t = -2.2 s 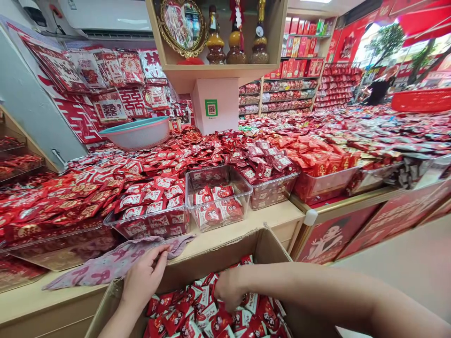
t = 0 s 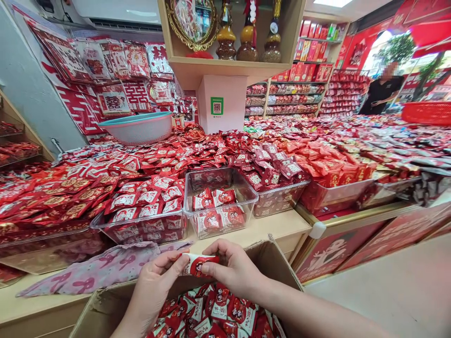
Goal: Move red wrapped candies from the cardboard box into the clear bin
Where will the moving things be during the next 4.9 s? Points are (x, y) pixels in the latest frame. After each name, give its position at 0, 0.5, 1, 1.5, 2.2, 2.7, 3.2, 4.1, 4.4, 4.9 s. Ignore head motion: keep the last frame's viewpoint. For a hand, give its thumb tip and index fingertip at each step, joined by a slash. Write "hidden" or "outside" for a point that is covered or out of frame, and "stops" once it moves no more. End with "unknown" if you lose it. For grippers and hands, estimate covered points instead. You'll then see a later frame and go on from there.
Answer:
red and white wrapped candy: (201, 265) (200, 268) (204, 198) (205, 191) (223, 198) (221, 188) (220, 188) (223, 192) stops
left hand: (189, 260)/(190, 256) (178, 255)/(181, 252) (186, 252)/(187, 255) stops
right hand: (201, 269)/(203, 261) (204, 271)/(206, 263) (210, 202)/(208, 196) (209, 189)/(208, 184) (224, 195)/(223, 193) (223, 185)/(222, 183) (218, 183)/(219, 185) (225, 190)/(220, 191) (220, 200)/(218, 189) (225, 197)/(219, 186)

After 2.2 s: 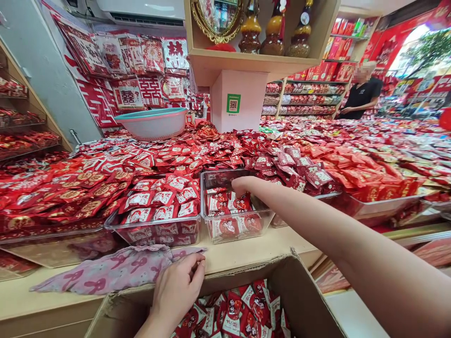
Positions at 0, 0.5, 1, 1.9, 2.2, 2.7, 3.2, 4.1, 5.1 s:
red and white wrapped candy: (238, 201) (238, 191) (236, 190) (239, 194) (238, 197) (238, 195) (237, 195) (237, 194) hidden
right hand: (240, 198)/(239, 195) (240, 188)/(238, 185) (234, 185)/(234, 187) (242, 192)/(235, 193) (236, 203)/(233, 191) (242, 201)/(234, 188) (242, 210)/(240, 198) (238, 202)/(235, 192) (222, 185)/(221, 188)

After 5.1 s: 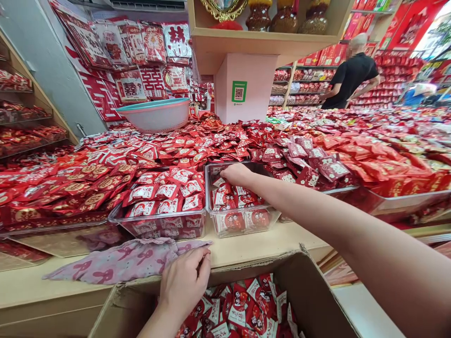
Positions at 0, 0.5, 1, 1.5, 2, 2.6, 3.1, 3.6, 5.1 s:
red and white wrapped candy: (221, 181) (218, 184) (186, 238) (175, 240) stops
left hand: (205, 256)/(210, 255) (205, 257)/(211, 254) (179, 245)/(189, 232) (183, 241)/(182, 233) stops
right hand: (226, 178)/(225, 181) (220, 180)/(220, 178) (192, 280)/(198, 269) (226, 190)/(225, 190) (221, 190)/(227, 188) (223, 195)/(231, 190) (226, 204)/(229, 195) (224, 198)/(219, 194) (226, 187)/(226, 186)

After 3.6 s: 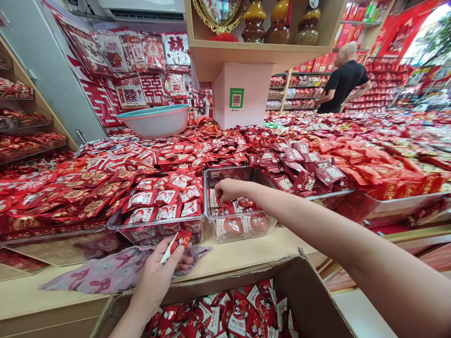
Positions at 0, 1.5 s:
right hand: (224, 203)/(219, 199) (225, 191)/(225, 191)

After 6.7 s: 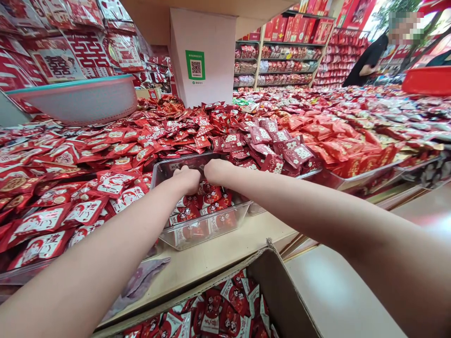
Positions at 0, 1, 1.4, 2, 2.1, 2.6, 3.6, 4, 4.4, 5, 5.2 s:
left hand: (200, 192)/(198, 184) (205, 190)/(203, 181) (206, 189)/(202, 182) (207, 187)/(202, 180) (206, 186)/(203, 179) (201, 193)/(203, 186) (191, 179)/(191, 172) (191, 184)/(188, 180) (194, 185)/(192, 180) (191, 192)/(188, 190) (192, 193)/(189, 190)
right hand: (209, 176)/(210, 175) (207, 178)/(204, 173) (205, 172)/(204, 172) (209, 172)/(209, 171) (210, 172)/(210, 171) (207, 173)/(207, 174) (207, 179)/(205, 178) (201, 187)/(197, 181) stops

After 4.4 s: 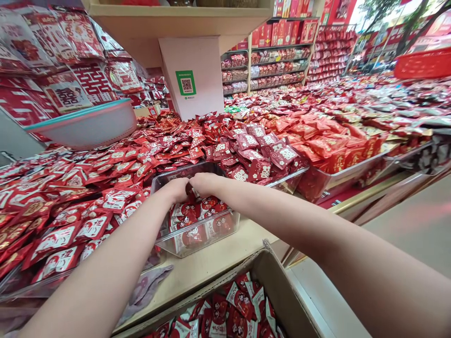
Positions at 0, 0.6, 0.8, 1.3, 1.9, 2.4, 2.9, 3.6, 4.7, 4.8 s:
left hand: (193, 194)/(190, 190) (190, 201)/(187, 199) (190, 202)/(188, 200) (181, 213)/(191, 200) (183, 211)/(188, 195) (187, 204)/(186, 195) (182, 209)/(190, 183) (184, 213)/(191, 180) (188, 206)/(188, 203) (188, 205)/(188, 203)
right hand: (200, 194)/(195, 189) (201, 194)/(198, 188) (199, 194)/(197, 189) (209, 213)/(206, 199) (199, 202)/(198, 194) (193, 200)/(192, 194) (202, 192)/(199, 188) (191, 214)/(185, 202) (197, 198)/(196, 193) (197, 199)/(197, 194)

